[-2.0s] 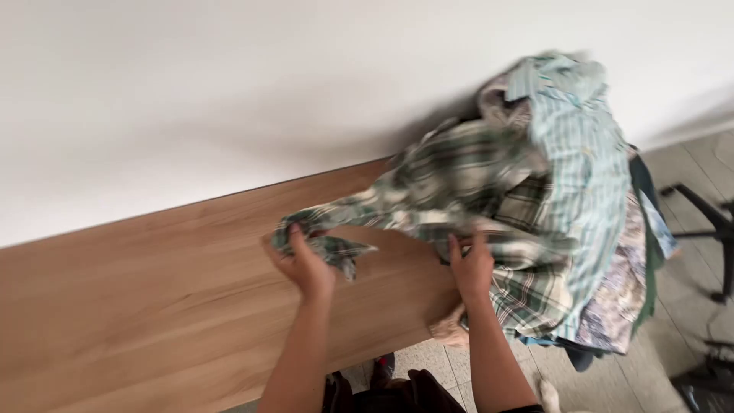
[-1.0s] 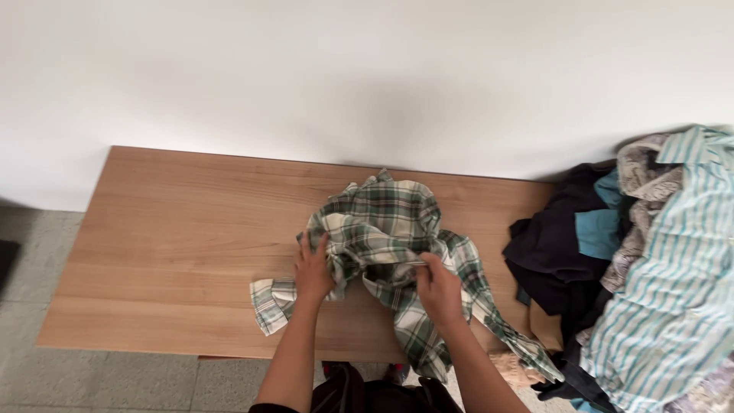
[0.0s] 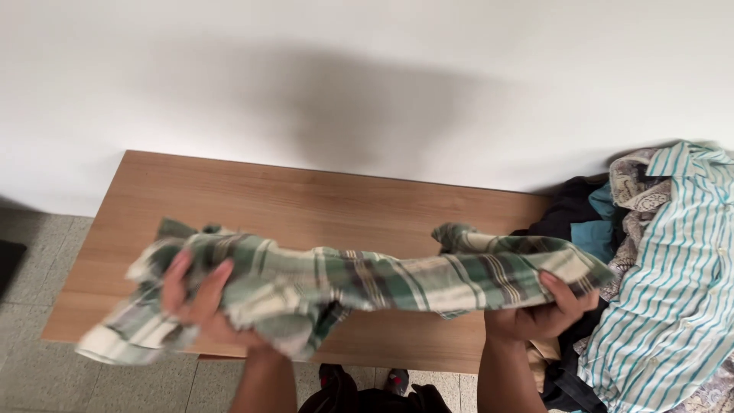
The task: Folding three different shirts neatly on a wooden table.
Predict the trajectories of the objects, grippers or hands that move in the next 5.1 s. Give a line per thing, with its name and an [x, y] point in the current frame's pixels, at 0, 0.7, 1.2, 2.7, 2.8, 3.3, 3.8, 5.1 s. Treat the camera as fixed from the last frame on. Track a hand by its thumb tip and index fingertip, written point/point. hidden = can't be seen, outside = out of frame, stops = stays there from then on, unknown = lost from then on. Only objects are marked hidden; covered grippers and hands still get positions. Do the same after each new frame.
green plaid flannel shirt: [361, 279] [370, 259] [366, 245] [370, 274] [370, 272] [367, 272] [370, 268] [360, 254]
left hand: [248, 255]/[218, 268] [319, 198]/[317, 187] [319, 233]/[308, 219] [277, 295]/[255, 282] [293, 290]/[276, 290] [268, 302]/[232, 308] [306, 206]/[288, 200] [323, 285]/[304, 262]
right hand: [515, 270]/[545, 277] [421, 205]/[438, 196] [415, 236]/[433, 217] [457, 283]/[484, 273] [441, 294]/[477, 285] [480, 286]/[487, 271] [441, 216]/[450, 199] [411, 300]/[421, 271]

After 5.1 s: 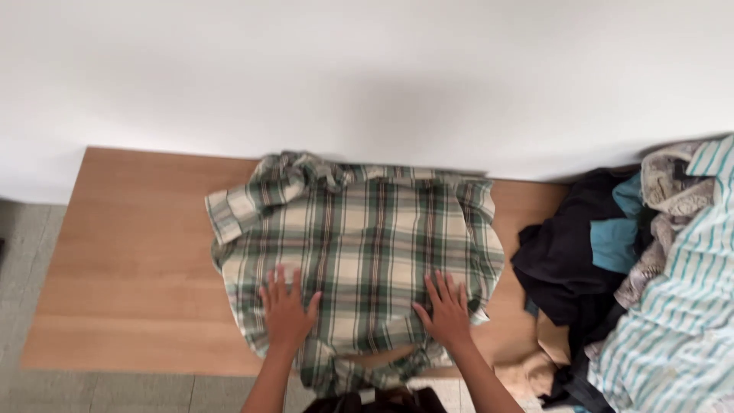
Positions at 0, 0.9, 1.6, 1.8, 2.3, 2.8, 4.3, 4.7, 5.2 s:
green plaid flannel shirt: [359, 258] [361, 256] [365, 267] [367, 270] [363, 264] [357, 238] [354, 239] [354, 238] [357, 233]
left hand: [318, 294]/[297, 269] [265, 325]/[254, 331] [269, 350]/[261, 350] [266, 354]/[268, 356] [262, 327]/[260, 310] [273, 236]/[267, 235] [276, 251]/[270, 241] [279, 274]/[249, 267] [261, 289]/[270, 266]
right hand: [414, 306]/[425, 275] [468, 307]/[474, 310] [502, 325]/[505, 327] [498, 340]/[496, 337] [506, 297]/[501, 287] [481, 262]/[481, 250] [423, 269]/[429, 260] [441, 258]/[452, 244] [439, 295]/[425, 278]

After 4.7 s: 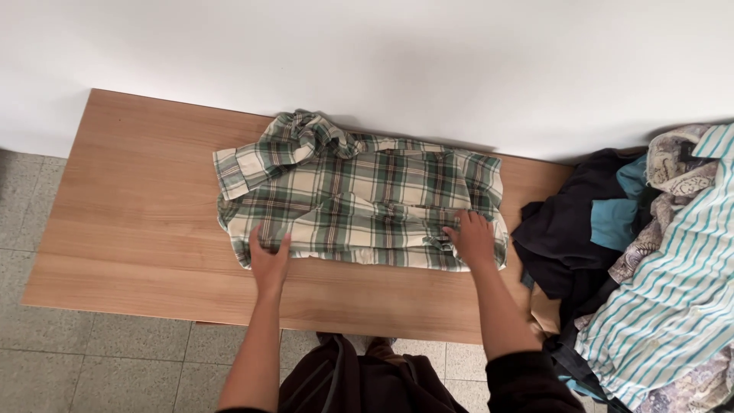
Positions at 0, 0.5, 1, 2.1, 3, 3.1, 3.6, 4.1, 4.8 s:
green plaid flannel shirt: [362, 203] [364, 199] [362, 214] [361, 242] [359, 253] stops
left hand: [289, 232]/[258, 224] [268, 248]/[277, 226] [266, 252]/[270, 233] [295, 246]/[292, 236] [301, 248]/[306, 263] [290, 248]/[289, 237] [299, 227]/[297, 228] [317, 210]/[314, 199] [349, 209]/[344, 203]
right hand: [445, 228]/[457, 216] [441, 264]/[428, 247] [425, 290]/[432, 274] [494, 235]/[495, 222] [374, 319]/[369, 317] [389, 304]/[384, 293] [470, 260]/[446, 244] [467, 247]/[485, 243] [470, 229]/[487, 226]

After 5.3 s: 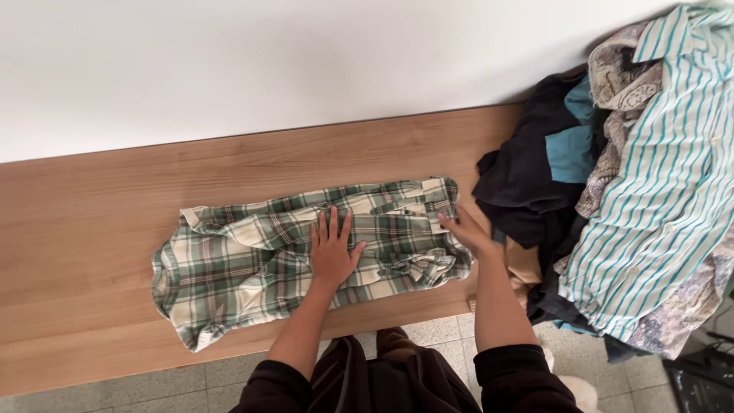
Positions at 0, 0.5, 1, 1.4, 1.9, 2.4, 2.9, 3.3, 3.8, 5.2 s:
green plaid flannel shirt: [312, 250] [309, 255] [274, 275] [206, 284] [189, 281] [174, 287] [177, 287] [195, 282] [187, 284] [76, 334]
left hand: [364, 243]/[349, 213] [379, 245]/[363, 220] [330, 243]/[329, 221] [196, 273]/[214, 248] [311, 325]/[273, 312] [273, 287]/[262, 267] [236, 311]/[188, 286] [197, 301]/[169, 309] [186, 310]/[157, 309] [128, 317]/[139, 297]
right hand: [438, 215]/[451, 208] [433, 220]/[451, 207] [353, 225]/[374, 197] [217, 247]/[228, 216] [206, 244]/[212, 215] [242, 231]/[234, 199] [181, 271]/[188, 240] [202, 223]/[202, 199] [185, 240]/[186, 212] [153, 319]/[99, 347]

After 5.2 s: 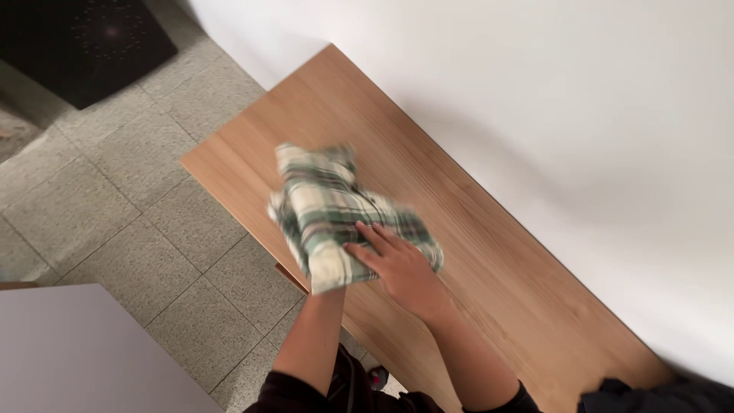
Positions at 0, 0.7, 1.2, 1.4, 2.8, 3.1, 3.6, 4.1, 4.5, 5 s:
green plaid flannel shirt: [344, 220] [308, 202] [304, 208] [303, 205] [296, 186] stops
left hand: [311, 216]/[330, 213] [253, 229]/[266, 228] [251, 200]/[239, 212] [244, 198]/[237, 205] [502, 286]/[504, 249] [626, 382]/[649, 349] outside outside outside outside/[692, 391]
right hand: [383, 261]/[348, 243] [338, 247]/[309, 243] [330, 160]/[346, 152] [325, 157]/[338, 150] [536, 316]/[559, 302] outside outside outside outside outside

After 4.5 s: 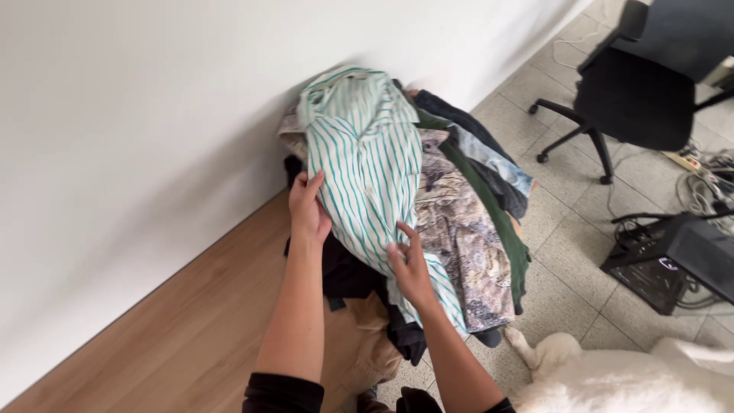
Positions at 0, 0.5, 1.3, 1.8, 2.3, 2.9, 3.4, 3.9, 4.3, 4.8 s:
teal and white striped shirt: [367, 178] [282, 296] outside outside outside outside outside outside [166, 374] [165, 377]
left hand: [322, 173]/[311, 178] [214, 291]/[201, 283] outside outside outside outside outside outside [49, 379]/outside outside
right hand: [392, 245]/[398, 223] [310, 329]/[307, 315] outside outside/[202, 374] outside [246, 326]/[238, 311] [196, 408]/[203, 400] [193, 318]/[185, 313] [194, 276]/[196, 263] [259, 356]/[271, 336]

